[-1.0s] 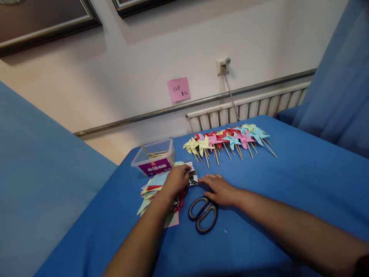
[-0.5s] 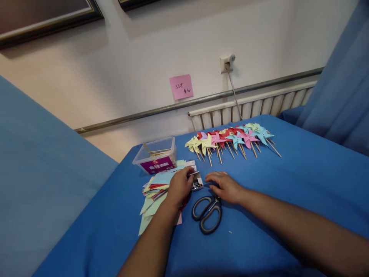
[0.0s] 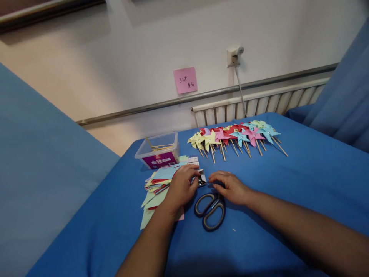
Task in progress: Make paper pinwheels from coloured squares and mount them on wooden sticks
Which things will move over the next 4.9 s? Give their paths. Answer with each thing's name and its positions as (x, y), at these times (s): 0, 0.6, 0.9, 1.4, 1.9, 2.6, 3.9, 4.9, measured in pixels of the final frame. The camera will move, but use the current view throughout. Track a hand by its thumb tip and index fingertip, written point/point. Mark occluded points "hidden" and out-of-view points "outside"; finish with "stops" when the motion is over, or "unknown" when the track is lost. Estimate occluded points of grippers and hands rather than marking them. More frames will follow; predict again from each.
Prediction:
light blue paper square: (166, 173) (173, 171) (172, 171) (172, 171) (171, 169) (210, 162) (216, 171) (209, 174)
left hand: (195, 178)/(201, 177) (178, 179)/(172, 170) (175, 174)/(169, 170) (172, 179)/(171, 173) (168, 173)/(169, 174) (197, 180)/(201, 176) (209, 175)/(206, 168) (206, 174)/(206, 173)
right hand: (215, 186)/(208, 184) (216, 185)/(210, 184) (215, 185)/(210, 185) (215, 186)/(211, 186) (215, 187)/(211, 187) (226, 164)/(209, 176) (215, 175)/(219, 175) (215, 176)/(213, 183)

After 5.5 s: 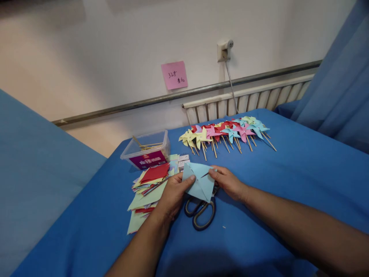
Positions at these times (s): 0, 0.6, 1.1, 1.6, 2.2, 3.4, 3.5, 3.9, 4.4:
light blue paper square: (198, 181) (202, 165) (197, 173) (195, 169) (196, 170) (197, 168) stops
left hand: (197, 177)/(199, 176) (201, 166)/(201, 164) (196, 169)/(195, 165) (197, 170)/(196, 159) (197, 170)/(197, 163) (200, 172)/(200, 167) (202, 172)/(202, 169) (205, 174)/(205, 170) (207, 175)/(205, 171)
right hand: (207, 173)/(204, 176) (211, 163)/(213, 167) (212, 174)/(207, 162) (206, 183)/(201, 181) (211, 183)/(201, 177) (208, 177)/(207, 178) stops

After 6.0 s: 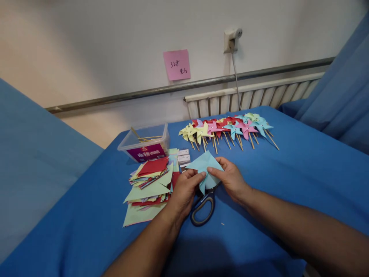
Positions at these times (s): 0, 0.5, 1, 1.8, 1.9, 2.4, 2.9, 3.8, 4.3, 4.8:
light blue paper square: (206, 169) (205, 173) (203, 172) (196, 169) (196, 169) (196, 169) (198, 169) (199, 170) (203, 175) (208, 186)
left hand: (207, 173)/(204, 175) (207, 175)/(205, 179) (205, 174)/(205, 175) (199, 170)/(200, 168) (199, 170)/(199, 166) (197, 170)/(198, 164) (205, 172)/(204, 168) (207, 172)/(204, 170) (206, 178)/(206, 179) (208, 190)/(206, 191)
right hand: (207, 168)/(209, 163) (206, 171)/(208, 165) (208, 169)/(210, 161) (204, 182)/(203, 181) (206, 182)/(202, 179) (207, 183)/(202, 181) (210, 174)/(211, 176) (209, 174)/(211, 177) (210, 170)/(211, 158) (207, 188)/(205, 177)

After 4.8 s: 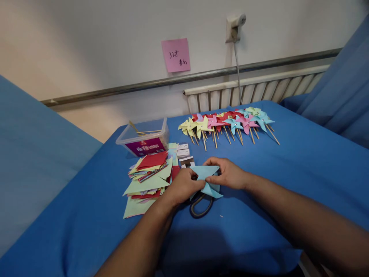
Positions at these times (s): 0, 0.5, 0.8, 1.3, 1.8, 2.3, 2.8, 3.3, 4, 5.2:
light blue paper square: (206, 179) (207, 162) (205, 164) (198, 163) (197, 164) (199, 164) (200, 165) (200, 167) (207, 182) (205, 165)
left hand: (206, 184)/(204, 185) (206, 165)/(206, 162) (206, 166)/(205, 162) (198, 163)/(197, 157) (197, 164)/(199, 158) (203, 166)/(201, 162) (205, 166)/(202, 163) (205, 167)/(202, 165) (209, 184)/(207, 182) (207, 168)/(207, 165)
right hand: (206, 182)/(204, 171) (207, 161)/(211, 156) (205, 163)/(209, 158) (212, 171)/(205, 155) (204, 176)/(201, 175) (207, 168)/(209, 171) (206, 169)/(209, 171) (206, 169)/(209, 172) (206, 183)/(202, 169) (204, 164)/(209, 158)

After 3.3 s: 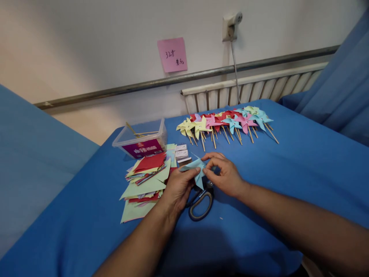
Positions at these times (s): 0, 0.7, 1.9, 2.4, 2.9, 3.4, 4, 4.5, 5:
light blue paper square: (198, 168) (206, 184) (203, 167) (194, 165) (196, 165) (199, 165) (200, 166) (200, 167) (204, 174)
left hand: (203, 169)/(201, 166) (207, 186)/(206, 185) (206, 170)/(205, 166) (194, 165)/(194, 159) (200, 167)/(199, 161) (203, 168)/(202, 162) (204, 170)/(202, 166) (204, 170)/(202, 165) (208, 177)/(205, 174)
right hand: (204, 171)/(207, 174) (205, 185)/(201, 171) (203, 166)/(207, 159) (207, 178)/(197, 167) (203, 173)/(205, 175) (204, 171)/(208, 173) (204, 171)/(208, 174) (204, 172)/(208, 175) (203, 174)/(204, 163)

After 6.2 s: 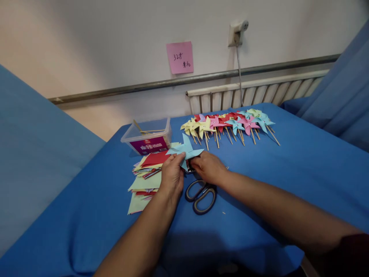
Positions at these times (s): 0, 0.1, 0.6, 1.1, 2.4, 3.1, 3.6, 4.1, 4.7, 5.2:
light blue paper square: (186, 152) (185, 151) (187, 151) (187, 151) (191, 153) (192, 154) stops
left hand: (187, 152)/(184, 155) (187, 152)/(183, 154) (188, 152)/(185, 154) (188, 152)/(185, 155) (192, 154)/(189, 158) (194, 156)/(191, 159) stops
right hand: (194, 165)/(191, 166) (193, 165)/(191, 166) (194, 165)/(191, 164) (195, 161)/(192, 161) (216, 166)/(215, 167) (219, 163)/(220, 164) (220, 162)/(219, 164) (217, 162)/(217, 163) (221, 163)/(220, 165) (215, 160)/(215, 161)

